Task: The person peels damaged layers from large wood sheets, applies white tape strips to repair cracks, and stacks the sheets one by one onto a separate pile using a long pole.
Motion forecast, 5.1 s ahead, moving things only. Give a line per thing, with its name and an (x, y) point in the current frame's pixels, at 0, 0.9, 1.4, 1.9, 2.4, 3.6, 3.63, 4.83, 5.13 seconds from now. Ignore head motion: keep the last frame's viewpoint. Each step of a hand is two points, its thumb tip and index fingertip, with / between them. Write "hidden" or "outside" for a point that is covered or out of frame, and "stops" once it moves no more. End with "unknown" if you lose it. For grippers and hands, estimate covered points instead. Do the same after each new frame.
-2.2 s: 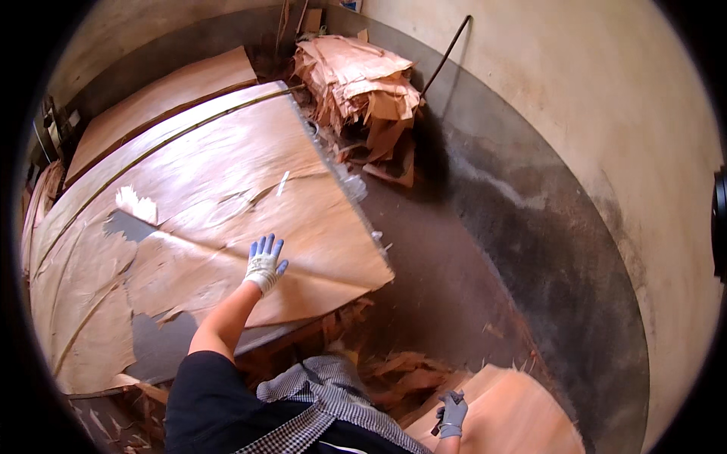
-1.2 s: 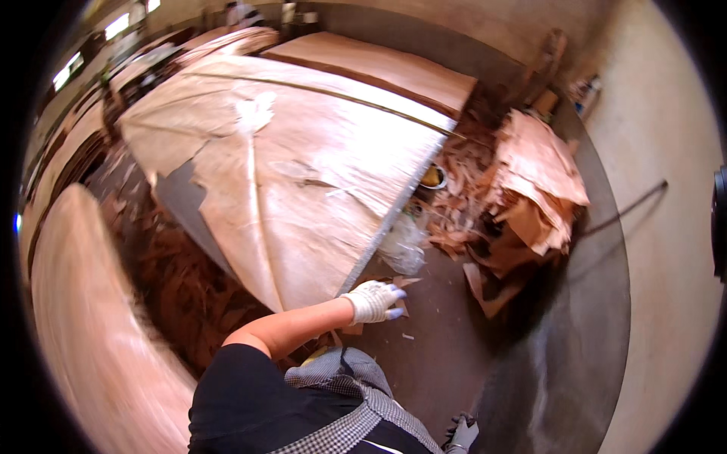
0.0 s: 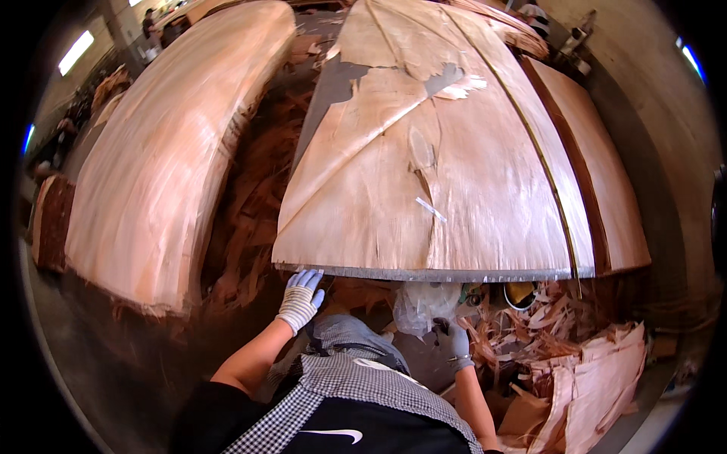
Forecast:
long bamboo pole: (517, 110) (517, 110) (517, 110) (524, 113) (517, 100) (400, 148) (403, 147) (178, 187) (150, 201)
small dark knife: (438, 327) (387, 269) (386, 267) hidden hidden hidden hidden hidden hidden
left hand: (322, 293)/(319, 275) (338, 209)/(337, 188) (343, 218)/(344, 196) (360, 279)/(353, 259) (366, 342)/(357, 327) (300, 401)/(295, 396) (299, 400)/(295, 395) (106, 429)/(100, 420) (74, 378)/(74, 376)
right hand: (435, 328)/(435, 321) (384, 269)/(387, 268) (386, 270)/(383, 267) (561, 268)/(562, 265) (563, 283)/(568, 276) (422, 297)/(425, 287) (421, 295)/(425, 287) (203, 307)/(208, 311) (144, 297)/(149, 299)

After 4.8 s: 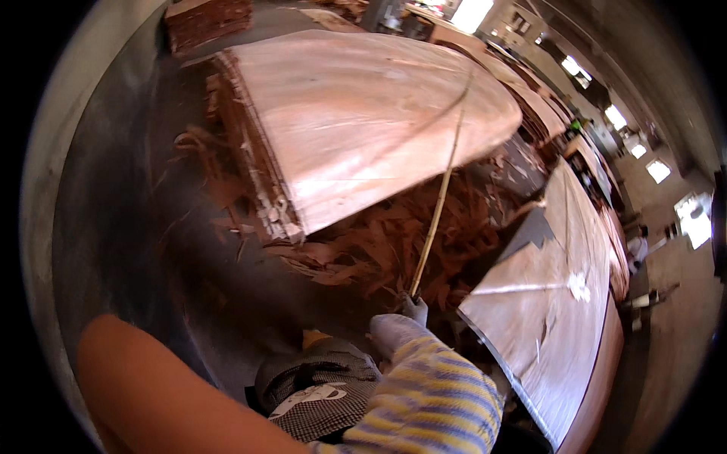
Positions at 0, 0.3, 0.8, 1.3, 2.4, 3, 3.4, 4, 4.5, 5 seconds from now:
long bamboo pole: (444, 187) (399, 155) (340, 85) (311, 56) (258, 37) (263, 61) (245, 79) (245, 79) (221, 92) (226, 70)
long orange wood veneer sheet: hidden hidden hidden hidden (257, 62) (257, 62) (257, 62) (242, 96) (243, 89) (247, 65)
small dark knife: hidden hidden (265, 131) (243, 80) (217, 54) hidden hidden hidden (216, 114) (216, 93)
left hand: (463, 388)/(433, 366) (292, 203)/(268, 189) (200, 74)/(191, 78) (174, 87)/(173, 90) (184, 60)/(183, 63) (194, 60)/(194, 64) (201, 77)/(202, 80) (218, 91)/(219, 93) (232, 91)/(232, 94) (226, 85)/(226, 88)
right hand: (404, 290)/(404, 296) (343, 216)/(342, 222) (274, 115)/(273, 124) (257, 65)/(253, 71) (224, 51)/(221, 52) (209, 84)/(210, 89) (216, 107)/(218, 111) (235, 129)/(236, 132) (217, 112)/(215, 113) (216, 92)/(218, 93)

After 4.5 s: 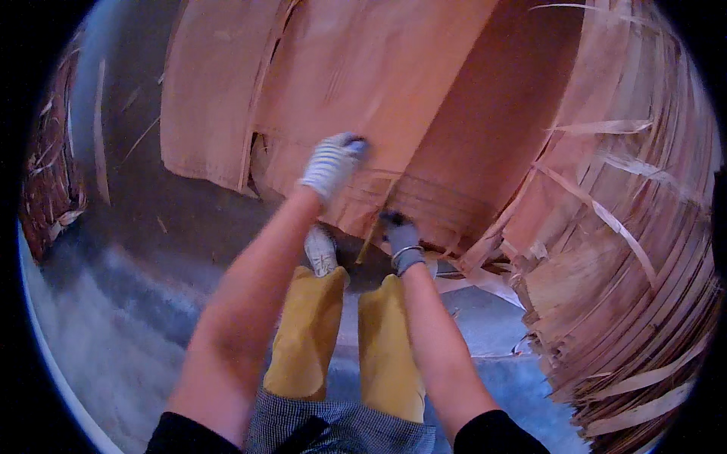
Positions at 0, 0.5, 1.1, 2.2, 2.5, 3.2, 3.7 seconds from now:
long bamboo pole: (375, 227) (411, 309) hidden hidden hidden hidden hidden
long orange wood veneer sheet: (381, 85) (413, 30) hidden hidden hidden hidden hidden
small dark knife: (390, 219) (428, 291) outside outside outside (643, 419) (670, 383)
left hand: (362, 142)/(362, 142) (337, 184)/(340, 174) outside/(464, 438) outside (609, 448)/(602, 446) (656, 384)/(659, 378) (687, 344)/(688, 338)
right hand: (380, 214)/(376, 213) (410, 282)/(418, 273) outside outside outside (651, 414)/(651, 412) (676, 378)/(676, 377)

